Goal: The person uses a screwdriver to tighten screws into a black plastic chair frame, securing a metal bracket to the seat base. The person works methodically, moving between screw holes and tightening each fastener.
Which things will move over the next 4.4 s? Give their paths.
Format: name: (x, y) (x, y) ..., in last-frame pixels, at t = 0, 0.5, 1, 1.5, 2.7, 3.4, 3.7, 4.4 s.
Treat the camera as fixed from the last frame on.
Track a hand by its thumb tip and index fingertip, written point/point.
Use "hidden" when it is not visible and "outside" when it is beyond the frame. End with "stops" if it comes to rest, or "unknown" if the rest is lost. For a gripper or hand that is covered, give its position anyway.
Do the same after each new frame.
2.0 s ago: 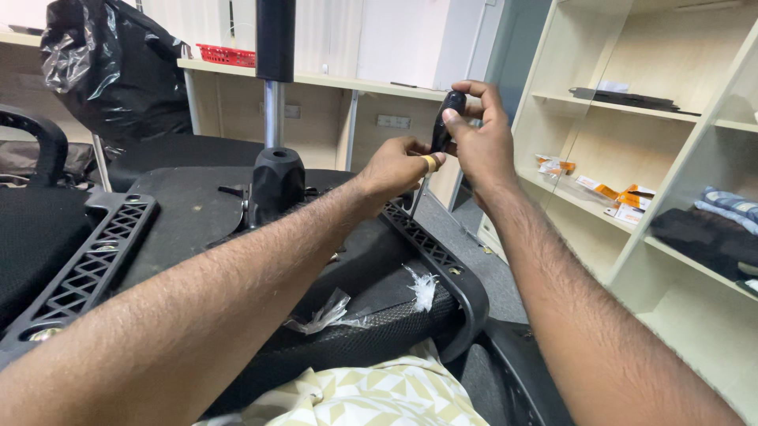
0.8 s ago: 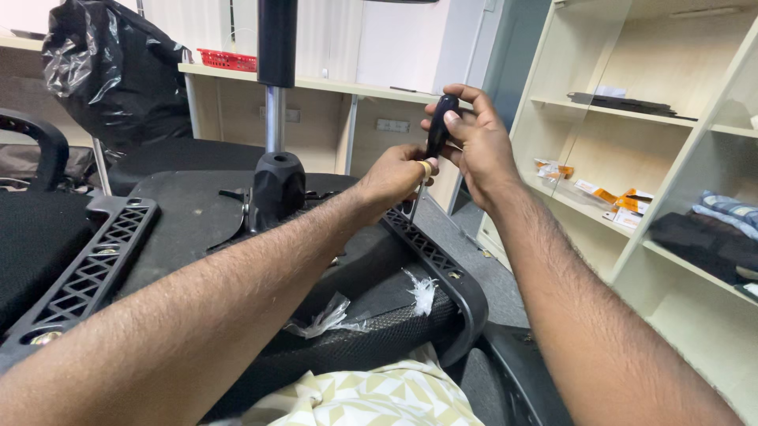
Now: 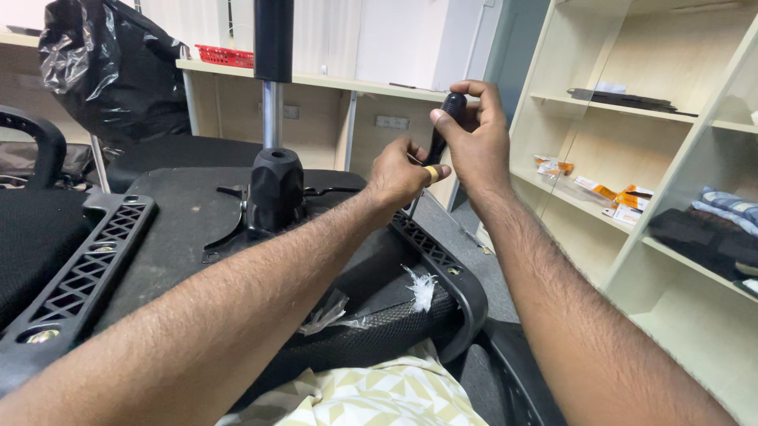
black-handled screwdriver: (436, 147) (436, 148) (439, 147) (438, 148) (439, 147) (423, 147) (419, 147) (436, 147)
left hand: (449, 172)/(421, 163) (435, 160)/(435, 164) (447, 166)/(428, 165) (439, 157)/(436, 154) (435, 161)/(438, 157) (444, 172)/(408, 162) (428, 175)/(409, 162) (432, 160)/(435, 162)
right hand: (437, 117)/(455, 90) (453, 116)/(447, 85) (440, 116)/(455, 90) (458, 108)/(449, 87) (454, 116)/(450, 84) (426, 128)/(448, 96) (412, 130)/(435, 90) (454, 122)/(459, 86)

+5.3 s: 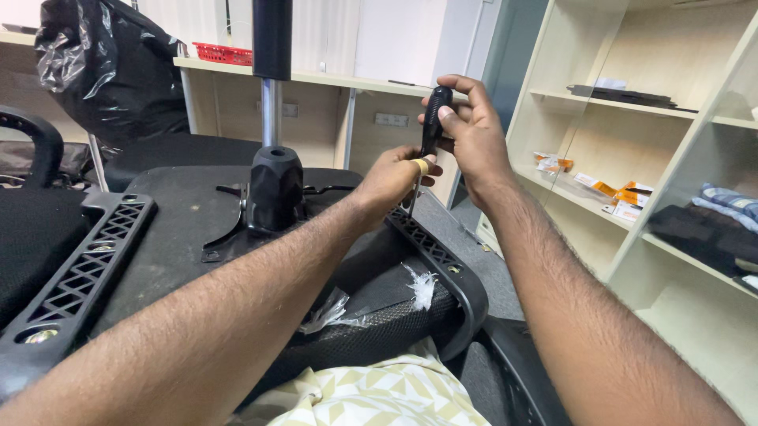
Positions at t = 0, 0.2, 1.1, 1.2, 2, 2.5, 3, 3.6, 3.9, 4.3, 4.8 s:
black-handled screwdriver: (429, 143) (431, 144) (429, 147) (430, 146) (434, 146) (434, 148) (434, 149) (443, 131) (455, 120) (515, 165) (454, 160)
left hand: (432, 160)/(435, 161) (425, 161)/(433, 160) (423, 163)/(430, 161) (426, 163)/(430, 163) (426, 172)/(428, 179) (415, 212)/(414, 204) (413, 223)/(410, 212) (402, 198)/(407, 189) (395, 173)/(394, 167) (372, 213)/(373, 210) (422, 209)/(424, 226)
right hand: (445, 110)/(440, 82) (451, 109)/(446, 81) (441, 114)/(436, 82) (446, 112)/(440, 78) (445, 115)/(456, 87) (449, 112)/(457, 85) (454, 110)/(456, 84) (460, 96)/(478, 60) (495, 86)/(528, 61) (539, 109)/(559, 91) (490, 92)/(502, 83)

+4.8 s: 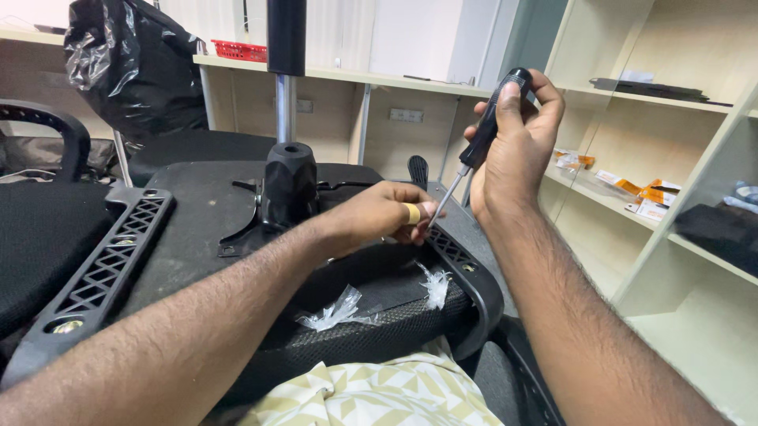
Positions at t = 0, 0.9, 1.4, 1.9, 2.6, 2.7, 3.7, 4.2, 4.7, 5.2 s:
black-handled screwdriver: (473, 155) (445, 120) (435, 114) (422, 109) (414, 128) (414, 127) (406, 139) stops
left hand: (438, 205)/(440, 223) (415, 159)/(407, 156) (418, 122)/(407, 123) (427, 120)/(413, 122) (415, 140)/(407, 141) (416, 141)/(408, 141) (406, 136)/(405, 136) (409, 144)/(404, 133) stops
right hand: (511, 84)/(523, 75) (464, 87)/(493, 46) (441, 84)/(463, 50) (426, 80)/(445, 41) (414, 108)/(429, 75) (414, 108)/(429, 77) (408, 107)/(416, 94) (410, 110)/(412, 97) (416, 109)/(410, 92) (407, 100)/(411, 90)

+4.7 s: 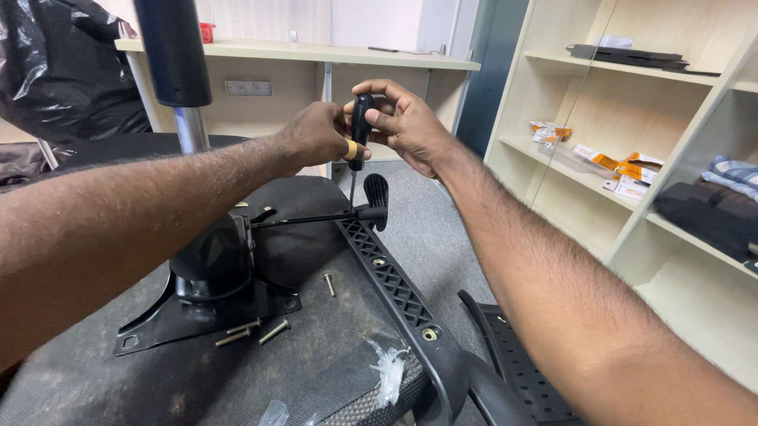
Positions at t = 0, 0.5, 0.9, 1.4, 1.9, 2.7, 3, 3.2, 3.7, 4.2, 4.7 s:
left hand: (367, 157)/(353, 139) (369, 152)/(355, 140) (363, 142)/(363, 138) (360, 143)/(356, 133) (368, 131)/(347, 107) (354, 132)/(345, 108) (361, 133)/(350, 112) (360, 123)/(357, 120) (345, 130)/(347, 117) (343, 135)/(342, 115) (353, 118)/(359, 122)
right hand: (365, 112)/(356, 90) (353, 101)/(358, 87) (360, 101)/(349, 85) (360, 105)/(349, 82) (364, 95)/(353, 79) (346, 112)/(352, 84) (349, 104)/(347, 80) (359, 102)/(348, 81) (349, 105)/(346, 77) (341, 100)/(345, 83) (357, 98)/(344, 80)

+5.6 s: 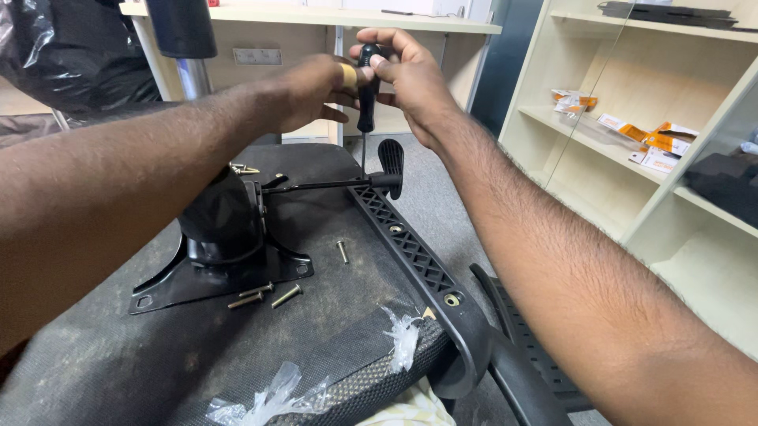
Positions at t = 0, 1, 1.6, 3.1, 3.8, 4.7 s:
left hand: (366, 65)/(374, 88) (369, 76)/(350, 73) (363, 72)/(363, 79) (354, 85)/(356, 81) (363, 79)/(368, 76) (373, 89)/(371, 82)
right hand: (375, 59)/(361, 38) (370, 53)/(362, 42) (369, 54)/(359, 43) (351, 58)/(366, 42) (378, 54)/(371, 41) (374, 60)/(368, 39)

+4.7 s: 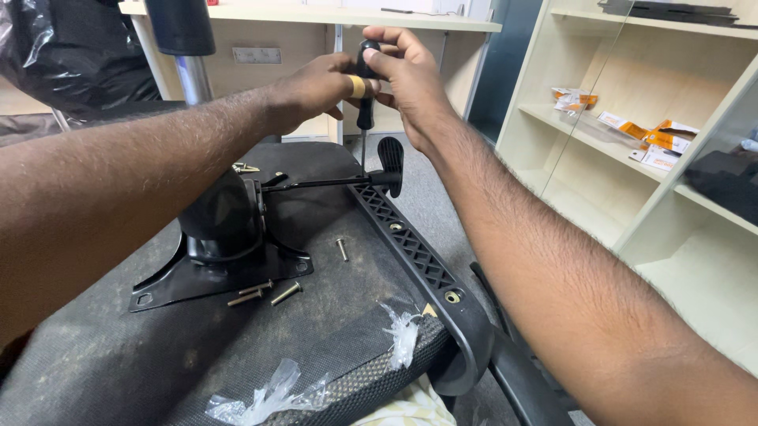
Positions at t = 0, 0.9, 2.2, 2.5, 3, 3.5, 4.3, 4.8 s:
left hand: (370, 85)/(369, 79) (375, 93)/(363, 75) (372, 73)/(374, 84) (368, 76)/(373, 88) (357, 94)/(361, 84) (366, 79)/(374, 72) (376, 82)/(366, 67) (377, 84)/(370, 80)
right hand: (372, 57)/(366, 35) (358, 56)/(361, 36) (383, 49)/(365, 38) (375, 48)/(360, 38) (358, 51)/(368, 46) (385, 47)/(370, 38) (387, 46)/(380, 33) (374, 47)/(372, 38)

